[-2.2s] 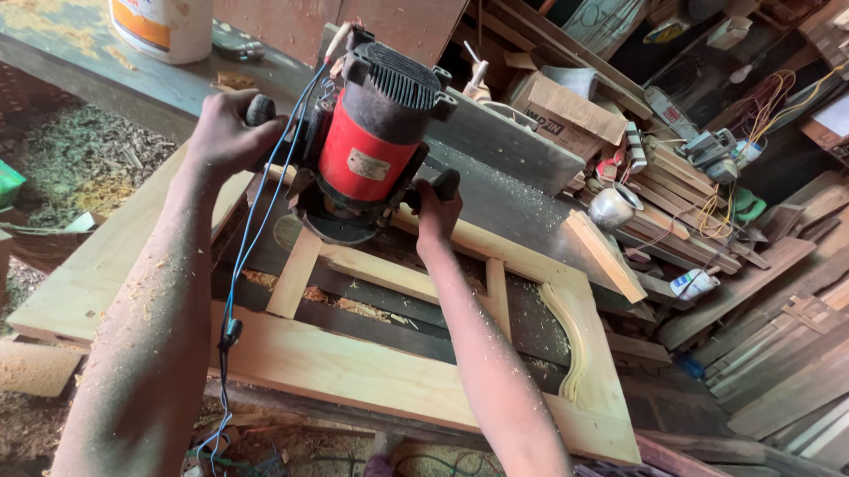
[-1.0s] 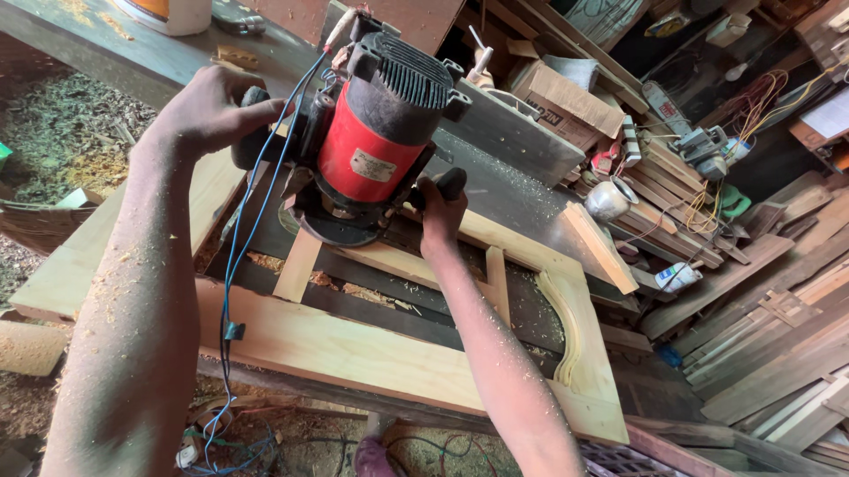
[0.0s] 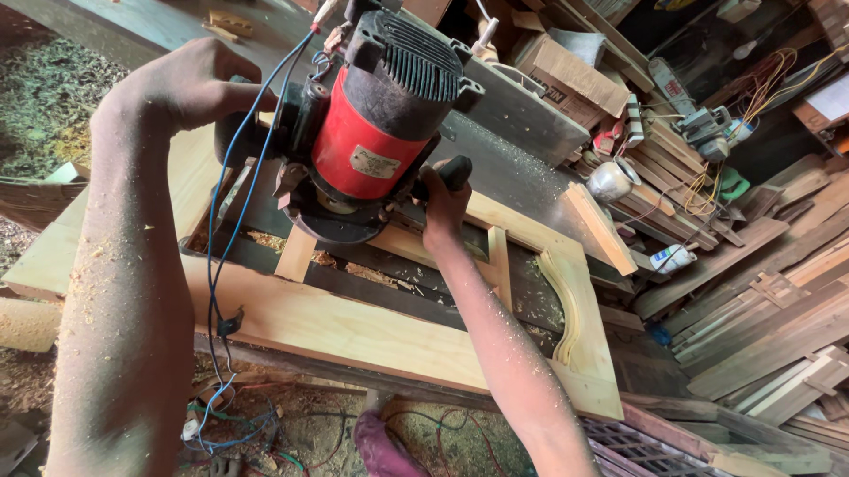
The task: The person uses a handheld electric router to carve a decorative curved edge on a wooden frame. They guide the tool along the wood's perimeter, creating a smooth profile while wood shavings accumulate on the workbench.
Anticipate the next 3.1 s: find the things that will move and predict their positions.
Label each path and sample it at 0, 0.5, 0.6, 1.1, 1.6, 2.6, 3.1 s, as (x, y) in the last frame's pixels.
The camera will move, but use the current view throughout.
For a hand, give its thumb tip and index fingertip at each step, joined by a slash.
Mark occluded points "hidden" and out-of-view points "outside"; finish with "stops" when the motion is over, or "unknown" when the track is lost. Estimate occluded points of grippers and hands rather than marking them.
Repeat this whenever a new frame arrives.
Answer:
red and black electric router: (379, 134) (379, 139) (380, 139) (380, 131) (356, 135) (358, 121) (362, 106)
left hand: (266, 101)/(250, 116) (268, 108)/(254, 121) (269, 108)/(246, 122) (272, 116)/(248, 113) (236, 81)/(223, 112) (237, 62)/(226, 103) (248, 47)/(233, 86)
right hand: (425, 170)/(432, 172) (426, 173)/(433, 174) (426, 173)/(432, 176) (428, 164)/(435, 166) (413, 161)/(419, 168) (413, 144)/(416, 152) (415, 131)/(419, 139)

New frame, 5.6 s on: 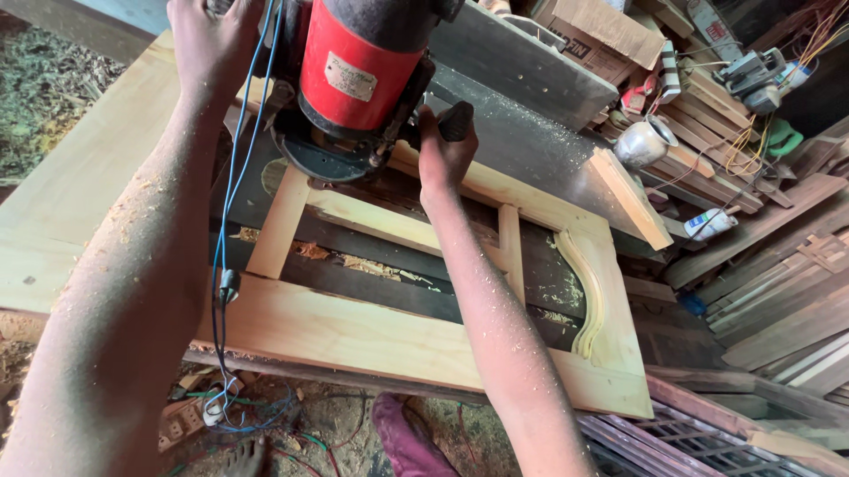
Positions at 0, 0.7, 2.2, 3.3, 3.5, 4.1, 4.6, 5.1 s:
red and black electric router: (358, 64) (361, 50) (378, 69) (371, 71) (363, 63) (348, 55) (344, 56) (335, 56)
left hand: outside outside/(233, 15) outside/(250, 37) (270, 13)/(251, 32) (262, 3)/(239, 29) outside/(217, 16) outside/(210, 23) outside/(201, 21)
right hand: (426, 108)/(437, 125) (432, 103)/(439, 116) (452, 113)/(455, 130) (450, 119)/(452, 131) (445, 115)/(446, 124) (430, 104)/(432, 111) (426, 102)/(429, 110) (418, 97)/(424, 108)

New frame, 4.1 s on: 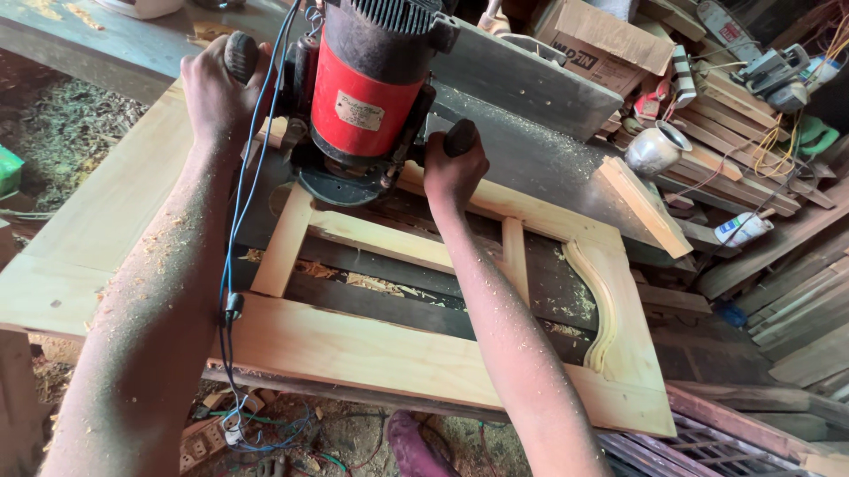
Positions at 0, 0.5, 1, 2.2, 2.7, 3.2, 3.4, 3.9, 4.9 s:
red and black electric router: (365, 94) (362, 95) (354, 96) (397, 113) (413, 119) (426, 122) (432, 122) (445, 127) (448, 142)
left hand: (261, 51)/(250, 68) (255, 53)/(243, 75) (249, 52)/(235, 73) (310, 86)/(283, 99) (328, 95)/(303, 104) (348, 99)/(326, 102) (354, 100)/(333, 98) (366, 104)/(332, 98) (357, 121)/(334, 100)
right hand: (443, 134)/(445, 140) (439, 132)/(442, 139) (431, 128)/(437, 137) (464, 138)/(469, 156) (479, 142)/(484, 158) (489, 148)/(494, 162) (494, 147)/(497, 163) (506, 149)/(509, 166) (519, 162)/(522, 176)

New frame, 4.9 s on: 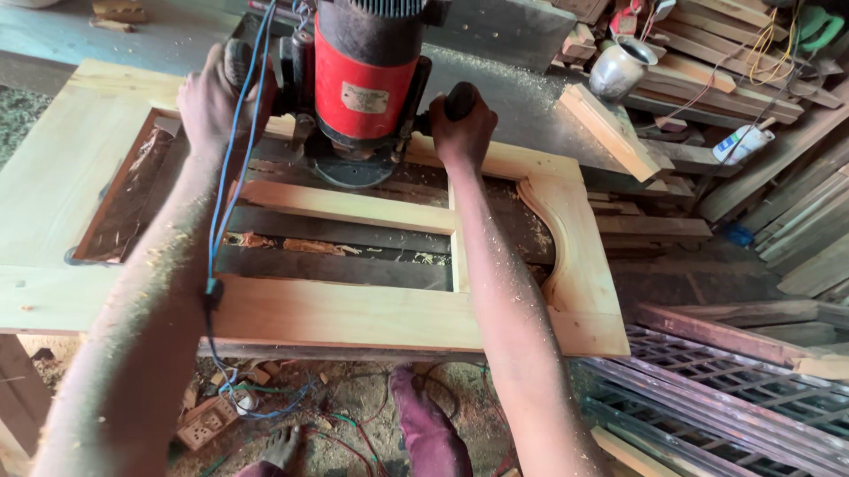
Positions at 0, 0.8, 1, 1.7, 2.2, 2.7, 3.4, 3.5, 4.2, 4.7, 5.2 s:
red and black electric router: (363, 82) (382, 80) (384, 78) (397, 85) (406, 82) (415, 85) (424, 87) (423, 90) (434, 92) (446, 94) (453, 92)
left hand: (262, 74)/(232, 55) (293, 71)/(254, 75) (293, 71)/(255, 70) (314, 78)/(268, 75) (327, 96)/(267, 57) (338, 106)/(276, 57) (342, 111)/(289, 62) (342, 111)/(291, 65) (354, 118)/(305, 72) (366, 123)/(314, 73) (373, 120)/(321, 73)
right hand: (442, 92)/(449, 107) (455, 94)/(462, 109) (456, 93)/(461, 105) (467, 98)/(474, 109) (472, 96)/(480, 109) (483, 100)/(490, 112) (490, 104)/(495, 111) (487, 104)/(496, 111) (499, 109)/(504, 119) (511, 112)/(517, 115) (517, 110)/(522, 120)

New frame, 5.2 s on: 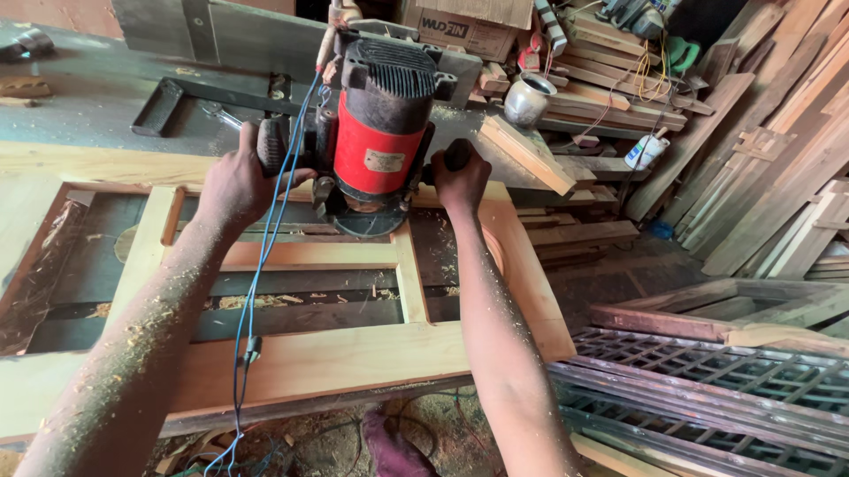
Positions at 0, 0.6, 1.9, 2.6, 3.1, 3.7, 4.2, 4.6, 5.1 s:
red and black electric router: (379, 140) (389, 144) (409, 145) (415, 145) (421, 140) (427, 131) (425, 133) (422, 142) (415, 132)
left hand: (308, 175)/(250, 138) (320, 178)/(262, 143) (318, 177)/(285, 134) (326, 176)/(293, 130) (337, 154)/(321, 137) (364, 118)/(345, 120) (345, 121)/(329, 116) (327, 114)/(318, 139) (317, 70)/(330, 115)
right hand: (440, 149)/(447, 157) (449, 155)/(456, 162) (465, 156)/(469, 167) (468, 163)/(472, 169) (476, 172)/(486, 182) (481, 191)/(490, 199) (485, 176)/(492, 178) (477, 169)/(484, 174) (479, 180)/(496, 180)

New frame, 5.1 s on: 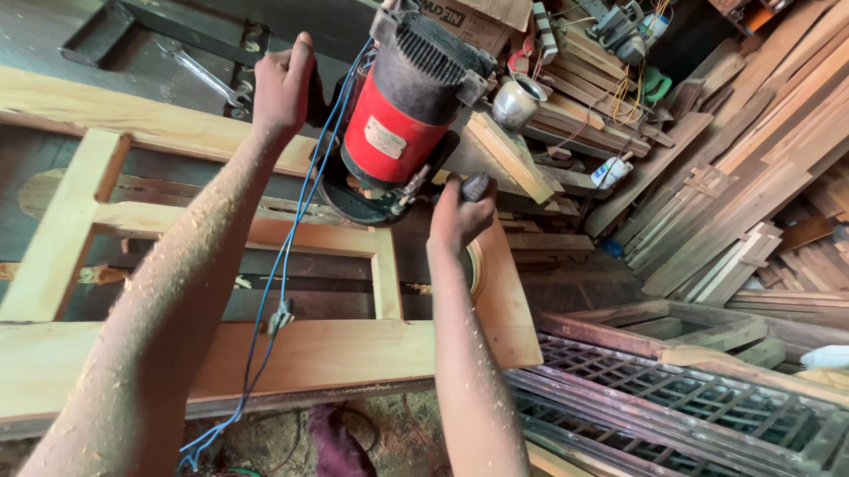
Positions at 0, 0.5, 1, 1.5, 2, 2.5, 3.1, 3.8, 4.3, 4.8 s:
red and black electric router: (399, 119) (404, 121) (398, 122) (368, 113) (336, 105) (331, 102) (293, 95) (236, 79) (199, 71) (161, 78)
left hand: (304, 36)/(312, 87) (302, 45)/(308, 92) (300, 45)/(305, 89) (268, 36)/(262, 75) (219, 29)/(222, 72) (210, 27)/(214, 70) (156, 9)/(164, 54) outside/(82, 33) outside/(48, 35) outside
right hand: (457, 176)/(473, 179) (462, 174)/(471, 175) (457, 181)/(463, 180) (432, 177)/(441, 176) (410, 170)/(419, 170) (403, 164)/(413, 168) (374, 151)/(382, 155) (326, 138)/(334, 143) (303, 130)/(310, 135) (272, 132)/(282, 136)

